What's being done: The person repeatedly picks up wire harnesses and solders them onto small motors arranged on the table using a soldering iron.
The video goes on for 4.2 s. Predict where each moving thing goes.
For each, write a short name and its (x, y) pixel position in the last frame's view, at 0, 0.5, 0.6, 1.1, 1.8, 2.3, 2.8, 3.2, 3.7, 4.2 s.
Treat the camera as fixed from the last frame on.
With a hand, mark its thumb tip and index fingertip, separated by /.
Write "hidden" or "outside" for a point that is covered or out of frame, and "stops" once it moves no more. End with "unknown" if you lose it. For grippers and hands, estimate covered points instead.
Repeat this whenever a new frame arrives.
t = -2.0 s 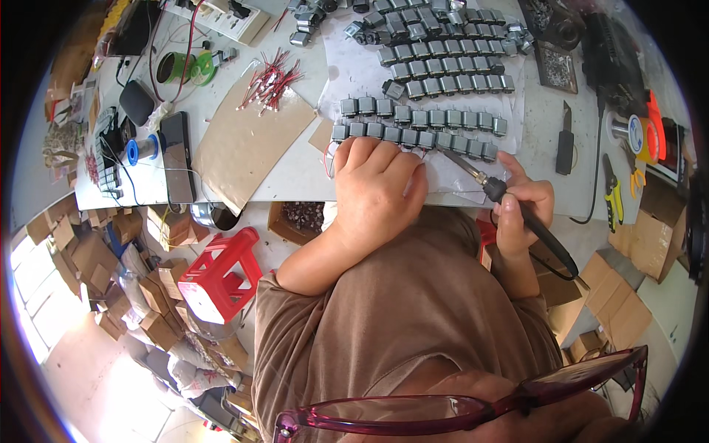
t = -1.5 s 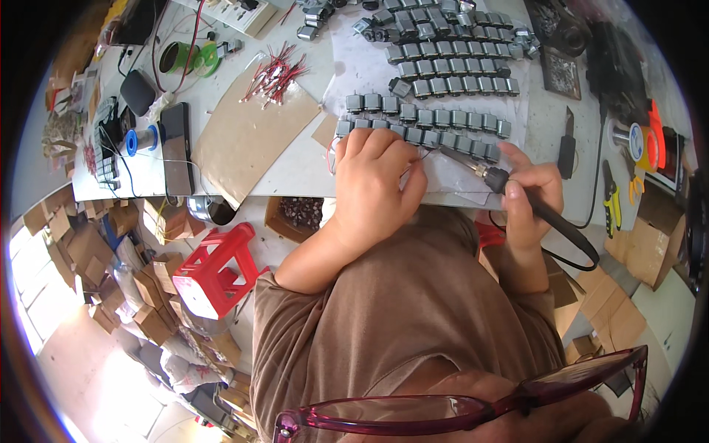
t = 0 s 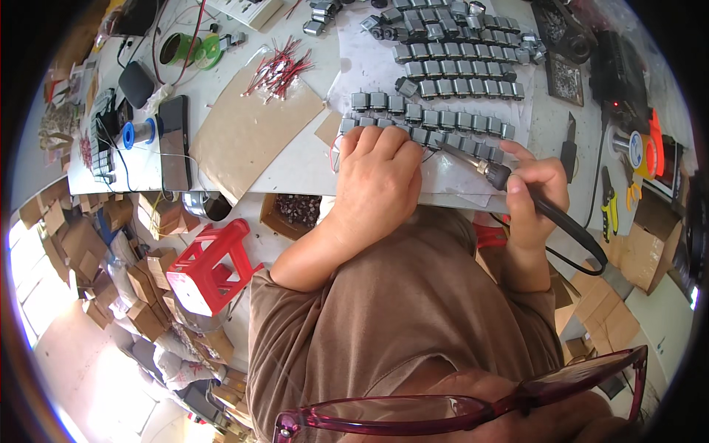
black-handled soldering iron: (500, 176) (505, 178) (504, 175) (519, 173) (524, 173) (524, 171) (517, 191) (512, 193) (507, 196) (504, 196)
thin red wire harness: hidden hidden hidden hidden (280, 59) (299, 56) (437, 152) (445, 156) stops
left hand: (409, 163)/(419, 154) (415, 162)/(419, 155) (412, 161)/(416, 155) (300, 74)/(301, 65) (278, 65)/(274, 59) (297, 59)/(297, 51) (425, 153)/(427, 151) (434, 157)/(438, 150) stops
right hand: (511, 178)/(521, 181) (515, 181)/(525, 179) (516, 180)/(526, 178) (538, 177)/(539, 181) (543, 176)/(544, 180) (540, 173)/(541, 178) (528, 192)/(535, 195) (525, 197)/(531, 200) (515, 199)/(524, 202) (511, 201)/(522, 202)

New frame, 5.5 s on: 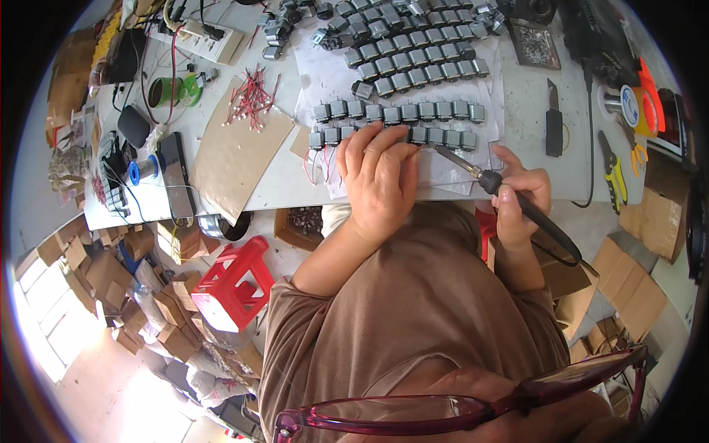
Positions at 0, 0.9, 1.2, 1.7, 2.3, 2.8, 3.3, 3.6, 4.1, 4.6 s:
black-handled soldering iron: (492, 182) (495, 164) (499, 159) (497, 158) (481, 159) (478, 159) (484, 162) (486, 161) (478, 161) (485, 161)
right hand: (505, 184)/(513, 185) (507, 162)/(515, 162) (513, 159)/(521, 160) (514, 156)/(521, 154) (493, 157)/(503, 156) (490, 157)/(501, 156) (496, 160)/(506, 160) (499, 161)/(509, 159) (489, 159)/(498, 159) (499, 159)/(508, 158)

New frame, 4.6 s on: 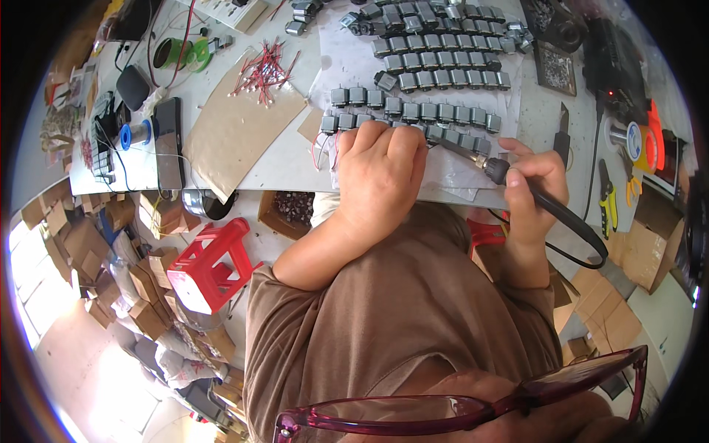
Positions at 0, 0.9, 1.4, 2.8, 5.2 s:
black-handled soldering iron: (497, 171) (499, 171) (508, 172) (538, 175) (515, 188)
thin red wire harness: (429, 147) (429, 147) hidden (412, 161) (412, 161)
thin red wire harness: hidden hidden hidden (408, 126) (419, 153)
left hand: (417, 150)/(418, 144) (417, 151)/(417, 142) (418, 153)/(418, 143) (392, 128)/(399, 117) (429, 152)/(427, 146)
right hand: (511, 171)/(519, 172) (511, 173)/(519, 174) (522, 173)/(532, 172) (555, 179)/(559, 181) (530, 191)/(536, 192)

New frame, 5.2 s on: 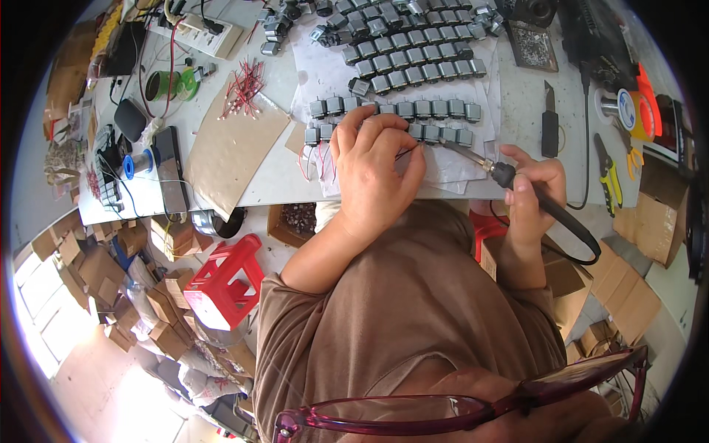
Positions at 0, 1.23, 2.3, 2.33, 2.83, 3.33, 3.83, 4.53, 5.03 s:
black-handled soldering iron: (504, 175) (499, 176) (528, 171) (527, 169) (530, 167) (530, 169) (511, 184) (503, 180) (501, 180)
thin red wire harness: (405, 153) (418, 154) (429, 165) stops
thin red wire harness: hidden hidden (244, 80) (244, 80) (247, 80) (312, 81) (411, 162) stops
left hand: (413, 150)/(410, 145) (424, 151)/(421, 146) (251, 86)/(247, 83) (246, 84)/(241, 82) (242, 84)/(240, 85) (308, 89)/(306, 80) (425, 156)/(424, 151) stops
right hand: (519, 176)/(526, 177) (511, 176)/(519, 178) (545, 171)/(546, 172) (545, 170)/(546, 170) (547, 169)/(548, 168) (547, 170)/(550, 172) (525, 186)/(533, 186) (513, 183)/(523, 185) (512, 182)/(521, 185)

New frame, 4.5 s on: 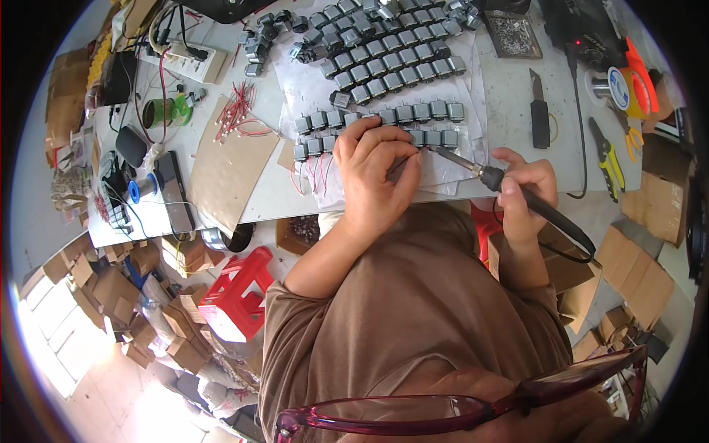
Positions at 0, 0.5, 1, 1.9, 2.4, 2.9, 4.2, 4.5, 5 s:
black-handled soldering iron: (493, 177) (491, 178) (496, 177) (511, 180) (502, 181) (502, 181) (527, 166) (530, 167) (532, 171)
thin red wire harness: (401, 164) (400, 164) (401, 164) (414, 170) (418, 166) stops
thin red wire harness: hidden hidden hidden hidden hidden hidden hidden (254, 115) (285, 112)
left hand: (411, 158)/(411, 153) (410, 159)/(410, 153) (412, 157)/(411, 153) (420, 159)/(420, 156) (425, 160)/(424, 155) (427, 158)/(424, 154) (261, 133)/(262, 125) (253, 124)/(252, 114) (286, 118)/(288, 106)
right hand: (504, 179)/(514, 180) (502, 179)/(512, 180) (508, 180)/(518, 180) (525, 182)/(533, 182) (513, 182)/(523, 182) (513, 183)/(524, 184) (543, 175)/(545, 169) (545, 173)/(547, 169) (550, 172)/(551, 173)

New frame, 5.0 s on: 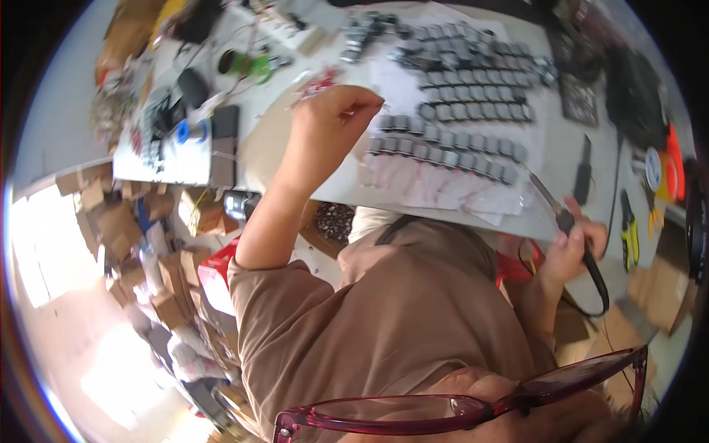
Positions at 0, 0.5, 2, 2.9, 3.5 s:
black-handled soldering iron: (566, 221) (568, 225) (541, 226) (548, 227) (551, 230)
thin red wire harness: (371, 106) (440, 108) (470, 190) (470, 190) (484, 197)
left hand: (371, 112)/(376, 102) (445, 111)/(445, 103) (478, 186)/(480, 180) (480, 187)/(480, 181) (493, 195)/(493, 190)
right hand: (580, 226)/(581, 227) (583, 230)/(584, 231) (549, 228)/(557, 231) (557, 231)/(566, 234) (562, 235)/(568, 236)

